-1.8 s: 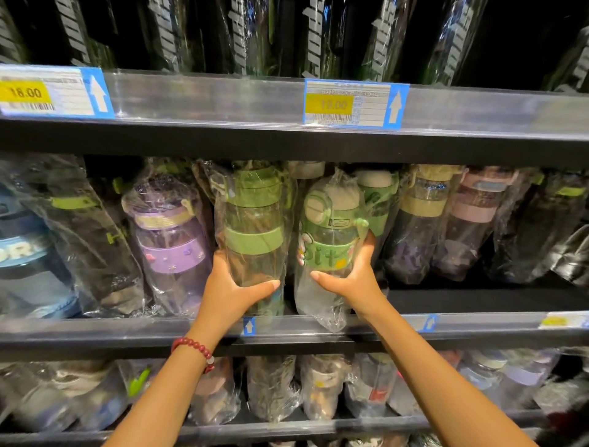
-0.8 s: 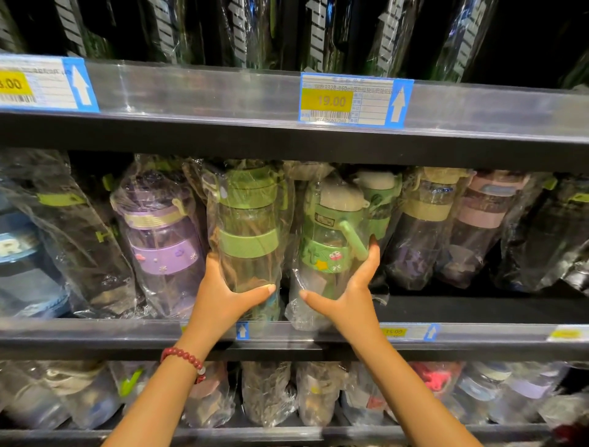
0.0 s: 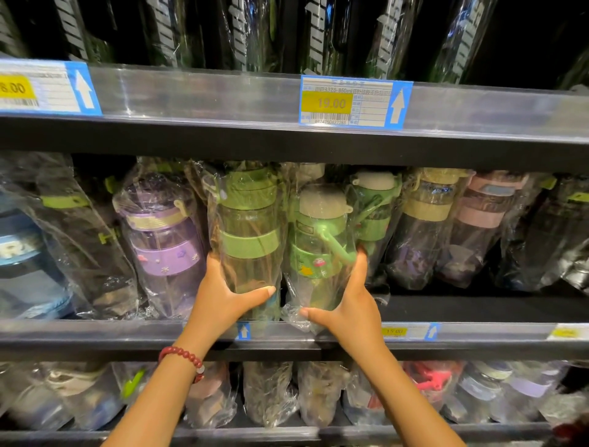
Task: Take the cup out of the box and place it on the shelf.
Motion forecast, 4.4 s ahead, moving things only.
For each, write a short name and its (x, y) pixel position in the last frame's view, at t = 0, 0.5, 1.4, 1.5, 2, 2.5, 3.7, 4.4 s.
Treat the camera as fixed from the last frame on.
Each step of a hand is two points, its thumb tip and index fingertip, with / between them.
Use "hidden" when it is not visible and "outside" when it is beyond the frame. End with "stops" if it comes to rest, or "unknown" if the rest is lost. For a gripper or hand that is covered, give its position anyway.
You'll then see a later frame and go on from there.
large bottle with green lid and plain green band: (248, 245) (247, 264) stops
left hand: (274, 287)/(231, 246) (274, 304)/(221, 252) outside unknown
right hand: (297, 310)/(360, 246) (322, 309)/(363, 249) outside outside unknown

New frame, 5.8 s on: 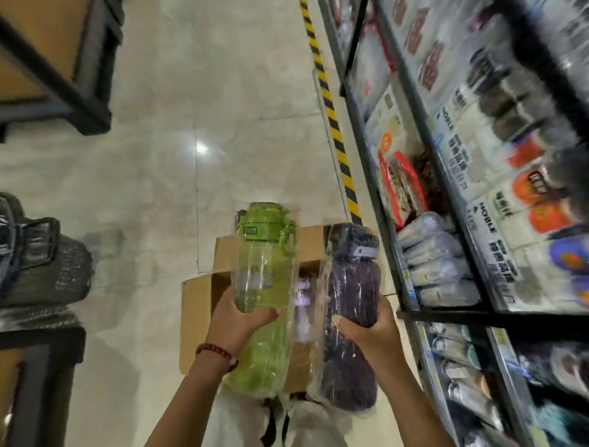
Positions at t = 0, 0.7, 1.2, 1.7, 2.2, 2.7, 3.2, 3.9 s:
lime green CHIC bottle: (262, 297) (304, 378) outside hidden hidden hidden hidden hidden
dark purple bottle with black lid: (352, 318) outside hidden hidden hidden hidden hidden hidden
left hand: (291, 310)/(262, 284) outside/(332, 332) unknown

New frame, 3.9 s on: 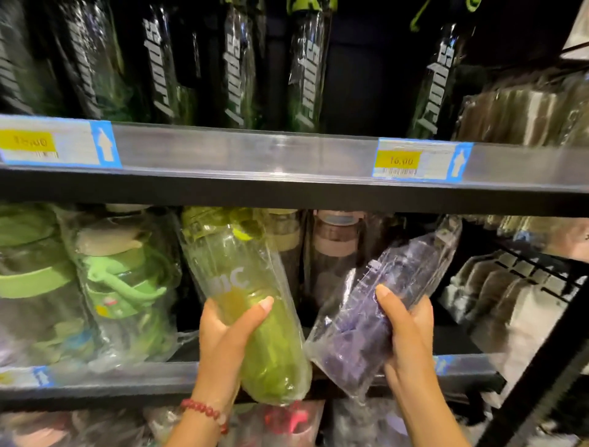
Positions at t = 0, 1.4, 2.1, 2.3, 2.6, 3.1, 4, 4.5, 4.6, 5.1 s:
lime green CHIC bottle: (250, 302) (215, 287) (206, 288) (206, 288) (210, 286) (210, 286) hidden hidden hidden hidden
dark purple bottle with black lid: (382, 313) (300, 281) (285, 275) (282, 273) (288, 286) (288, 286) hidden hidden hidden hidden
left hand: (271, 309)/(253, 281) (249, 307)/(200, 274) (233, 326)/(186, 288) (234, 325)/(182, 284) (220, 355)/(168, 311) outside unknown
right hand: (371, 290)/(390, 272) (268, 306)/(312, 298) (254, 322)/(297, 304) (252, 324)/(297, 301) (283, 347)/(312, 298) outside unknown

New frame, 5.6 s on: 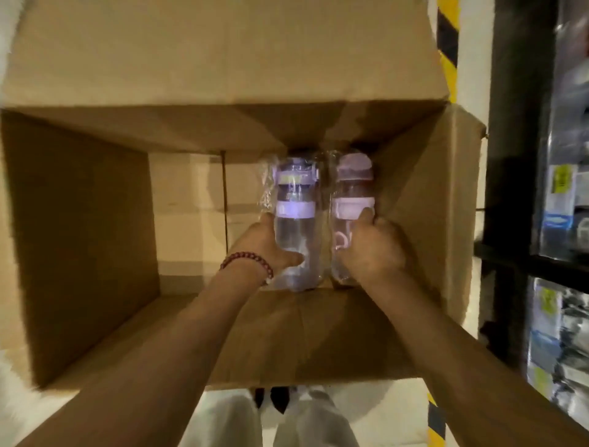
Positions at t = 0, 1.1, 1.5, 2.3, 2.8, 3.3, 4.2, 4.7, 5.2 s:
lavender Hi bottle: (296, 224) (262, 243) (155, 281) hidden hidden hidden hidden hidden hidden
pink bottle with pink band: (353, 217) (334, 248) (421, 331) hidden hidden hidden hidden hidden hidden
left hand: (302, 256)/(274, 215) (284, 262)/(260, 227) unknown
right hand: (341, 236)/(365, 212) (313, 263)/(345, 240) (353, 399)/(417, 290) unknown

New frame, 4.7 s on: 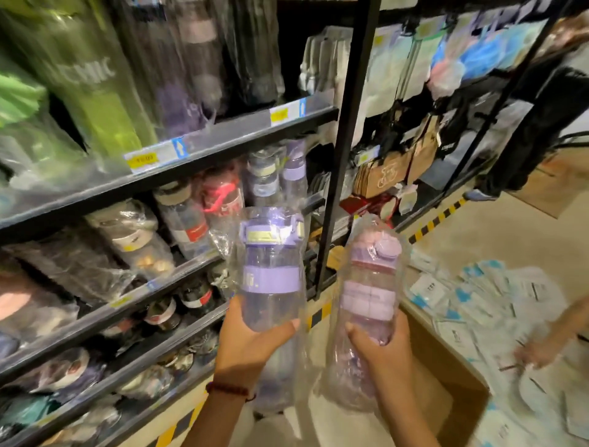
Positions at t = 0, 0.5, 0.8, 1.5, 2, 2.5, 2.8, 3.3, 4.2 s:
lavender Hi bottle: (271, 304) (248, 121) (250, 70) (242, 35) (230, 42) (234, 57) (233, 58) (225, 57) (226, 58)
pink bottle with pink band: (366, 312) (321, 125) (318, 59) (314, 26) (305, 29) (288, 41) (287, 42) (280, 46) (280, 38)
left hand: (301, 327)/(269, 290) (271, 144)/(243, 120) (278, 87)/(247, 70) (273, 36)/(226, 25) (258, 59)/(226, 34) (266, 76)/(222, 63) (265, 88)/(224, 67) (258, 89)/(220, 72) (258, 89)/(220, 71)
right hand: (342, 324)/(370, 303) (304, 142)/(326, 126) (303, 73)/(318, 64) (305, 39)/(308, 27) (284, 50)/(312, 26) (271, 67)/(296, 32) (277, 74)/(291, 35) (267, 82)/(292, 44) (261, 72)/(294, 33)

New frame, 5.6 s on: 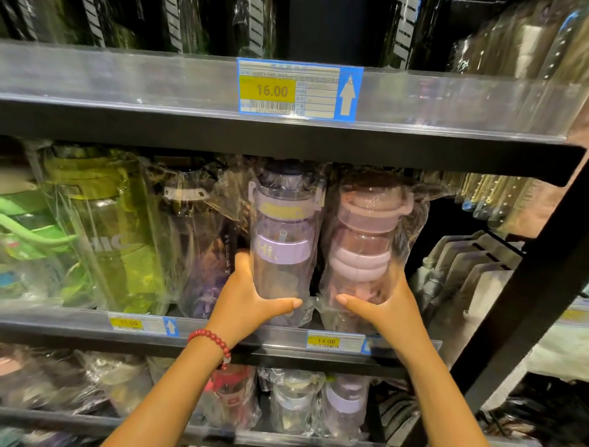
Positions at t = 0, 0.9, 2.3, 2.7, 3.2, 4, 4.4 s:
lime green CHIC bottle: (109, 238) (109, 238) (127, 238) (127, 235) (93, 236) stops
dark purple bottle with black lid: (196, 241) (196, 241) (215, 241) (217, 239) (184, 241) stops
pink bottle with pink band: (362, 256) (329, 270) stops
left hand: (300, 299)/(263, 263) (114, 286)/(92, 266) (150, 276)/(108, 238) (145, 277)/(127, 248) (87, 302)/(79, 254) outside outside
right hand: (333, 296)/(366, 248) (228, 304)/(269, 270) (178, 276)/(236, 256) (181, 284)/(236, 256) (164, 305)/(197, 276) outside/(43, 198) (36, 264)/(65, 214)

